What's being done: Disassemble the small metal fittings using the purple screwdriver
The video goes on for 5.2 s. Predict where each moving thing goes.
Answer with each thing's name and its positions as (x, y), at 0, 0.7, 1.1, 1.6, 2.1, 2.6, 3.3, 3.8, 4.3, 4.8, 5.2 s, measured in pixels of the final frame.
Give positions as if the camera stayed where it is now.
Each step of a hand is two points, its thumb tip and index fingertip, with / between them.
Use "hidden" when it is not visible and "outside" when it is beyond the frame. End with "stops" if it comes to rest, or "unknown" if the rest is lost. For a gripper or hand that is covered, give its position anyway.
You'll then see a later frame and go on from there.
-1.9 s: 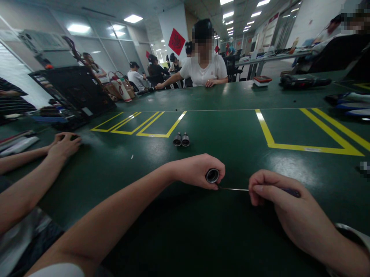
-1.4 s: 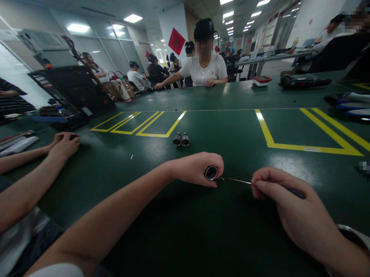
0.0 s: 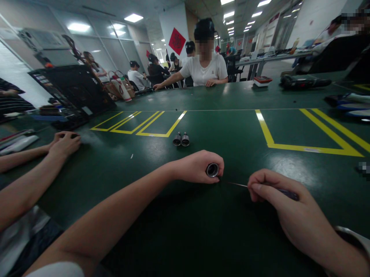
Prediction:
purple screwdriver: (267, 190) (266, 190) (275, 174) (258, 186) (291, 146) (308, 137) (297, 140) (296, 140) (296, 140) (307, 140) (296, 147)
cylindrical metal fitting: (212, 169) (214, 174) (212, 165) (236, 193) (268, 144) (298, 139) (292, 140) (292, 140) (289, 141) (280, 140) (280, 140)
left hand: (217, 182)/(221, 179) (219, 186)/(222, 182) (221, 178)/(221, 173) (243, 196)/(254, 180) (235, 175)/(230, 160) (235, 188)/(219, 181) (278, 146)/(264, 150) (282, 144)/(270, 148) (257, 147)/(255, 147) (183, 146)/(190, 135) (185, 146)/(193, 141)
right hand: (251, 183)/(251, 197) (251, 182)/(249, 194) (265, 169)/(263, 171) (239, 190)/(237, 183) (271, 146)/(273, 144) (293, 138)/(294, 136) (286, 138)/(291, 136) (283, 137)/(286, 133) (282, 140)/(285, 137) (292, 138)/(291, 133) (283, 144)/(279, 139)

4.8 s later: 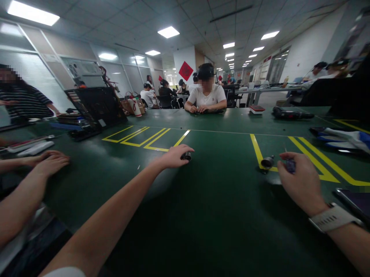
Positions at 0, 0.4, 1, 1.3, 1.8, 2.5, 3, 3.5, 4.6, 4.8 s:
purple screwdriver: (289, 164) (278, 168) (270, 208) (257, 210) (253, 204) (252, 209) (243, 197) (250, 209) (241, 202) (240, 202)
cylindrical metal fitting: (188, 156) (188, 158) (214, 180) (215, 189) (217, 197) (216, 198) (212, 188) stops
left hand: (187, 161)/(193, 152) (188, 162)/(196, 157) (223, 191)/(218, 176) (224, 195)/(220, 187) (220, 198)/(219, 198) (217, 196)/(218, 195) (222, 191)/(217, 190) (220, 191)/(217, 191) (212, 185)/(213, 187) (213, 184)/(213, 185)
right hand: (277, 161)/(277, 157) (268, 165)/(266, 161) (257, 200)/(251, 206) (243, 202)/(241, 215) (240, 194)/(242, 212) (236, 203)/(234, 213) (238, 190)/(234, 198) (237, 204)/(235, 214) (228, 199)/(224, 200) (227, 200)/(222, 196)

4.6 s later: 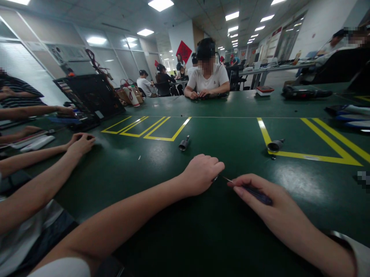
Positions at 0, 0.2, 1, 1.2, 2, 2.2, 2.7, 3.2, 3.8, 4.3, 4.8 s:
purple screwdriver: (251, 192) (249, 191) (259, 186) (252, 181) (262, 187) (260, 187) (274, 185) (255, 199) (264, 192) (255, 183) (257, 189)
cylindrical metal fitting: (214, 178) (215, 179) (218, 180) (217, 176) (215, 173) (213, 169) (216, 172) (217, 175) (218, 178) (218, 181) (218, 181)
left hand: (216, 174)/(217, 175) (218, 172)/(217, 174) (219, 180)/(222, 180) (220, 179)/(222, 178) (215, 172)/(218, 172) (219, 176)/(221, 173) (220, 182)/(223, 174) (214, 181)/(221, 178) (214, 182)/(222, 181) (216, 184)/(223, 184) (217, 184)/(222, 185)
right hand: (236, 188)/(230, 189) (235, 190)/(228, 185) (243, 181)/(239, 187) (246, 175)/(242, 180) (247, 180)/(247, 189) (246, 181)/(246, 191) (260, 178)/(259, 184) (242, 196)/(236, 198) (245, 189)/(242, 195) (246, 175)/(244, 184) (241, 187)/(239, 197)

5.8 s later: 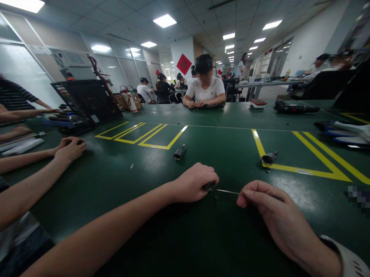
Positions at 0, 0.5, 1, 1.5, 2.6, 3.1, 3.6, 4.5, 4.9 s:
purple screwdriver: (251, 196) (254, 200) (278, 180) (250, 150) (275, 138) (284, 135) (299, 129) (259, 208) (252, 224)
cylindrical metal fitting: (210, 186) (210, 191) (210, 192) (214, 193) (274, 152) (288, 155) (277, 155) stops
cylindrical metal fitting: (179, 153) (179, 153) (179, 153) (179, 153) (179, 153) (179, 153) (179, 153) (200, 176) (211, 195)
left hand: (209, 188)/(214, 190) (220, 218)/(219, 193) (219, 201)/(217, 199) (220, 201)/(218, 198) (276, 159)/(275, 157) (293, 162)/(297, 155) (252, 148)/(253, 145) (204, 187)/(204, 174) (214, 202)/(216, 196)
right hand: (242, 189)/(242, 199) (240, 194)/(241, 205) (264, 173)/(263, 177) (251, 159)/(247, 159) (273, 153)/(271, 148) (292, 152)/(292, 155) (289, 143)/(296, 148) (261, 194)/(256, 213) (238, 219)/(236, 232)

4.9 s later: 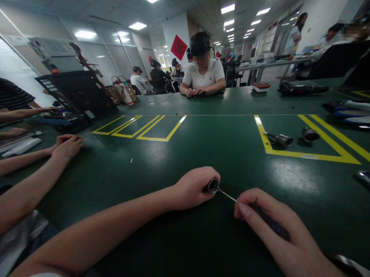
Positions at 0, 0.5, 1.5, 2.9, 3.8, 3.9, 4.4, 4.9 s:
purple screwdriver: (256, 214) (244, 192) (254, 202) (244, 194) (254, 200) (254, 200) (262, 203) (247, 202)
cylindrical metal fitting: (213, 185) (210, 183) (210, 185) (207, 178) (207, 178) (208, 179) (207, 175) (205, 181)
left hand: (216, 192)/(218, 187) (212, 188)/(214, 185) (212, 187)/(214, 187) (205, 184)/(212, 177) (211, 185)/(215, 180) (212, 187)/(216, 181) (209, 184)/(213, 174) (211, 185)/(212, 183)
right hand: (241, 210)/(239, 222) (243, 187)/(240, 197) (242, 199)/(235, 200) (244, 188)/(238, 194) (240, 193)/(235, 199) (239, 193)/(234, 198) (253, 198)/(245, 198) (235, 202)/(227, 198)

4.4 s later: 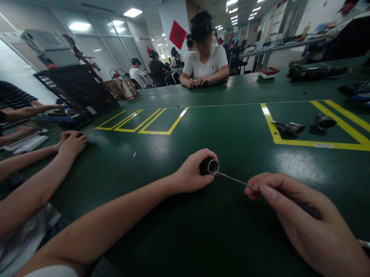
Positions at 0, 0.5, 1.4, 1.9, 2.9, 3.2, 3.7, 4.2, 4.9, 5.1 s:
purple screwdriver: (272, 195) (255, 193) (254, 193) (255, 192) (256, 197) (259, 195) (268, 199) (256, 190) (250, 187) (249, 184)
cylindrical metal fitting: (211, 166) (209, 173) (209, 172) (208, 169) (204, 162) (203, 160) (211, 171) (213, 179) stops
left hand: (213, 176)/(217, 165) (215, 177)/(217, 175) (215, 176)/(217, 174) (213, 174)/(215, 171) (210, 167)/(212, 169) (212, 164)/(211, 160) (212, 175)/(218, 173) (214, 180)/(219, 180) stops
right hand: (261, 189)/(252, 189) (242, 193)/(232, 190) (240, 195)/(231, 191) (242, 191)/(233, 190) (240, 193)/(234, 197) (243, 191)/(237, 194) (256, 195)/(246, 197) (248, 185)/(237, 188) (249, 181)/(239, 189) (251, 176)/(240, 184)

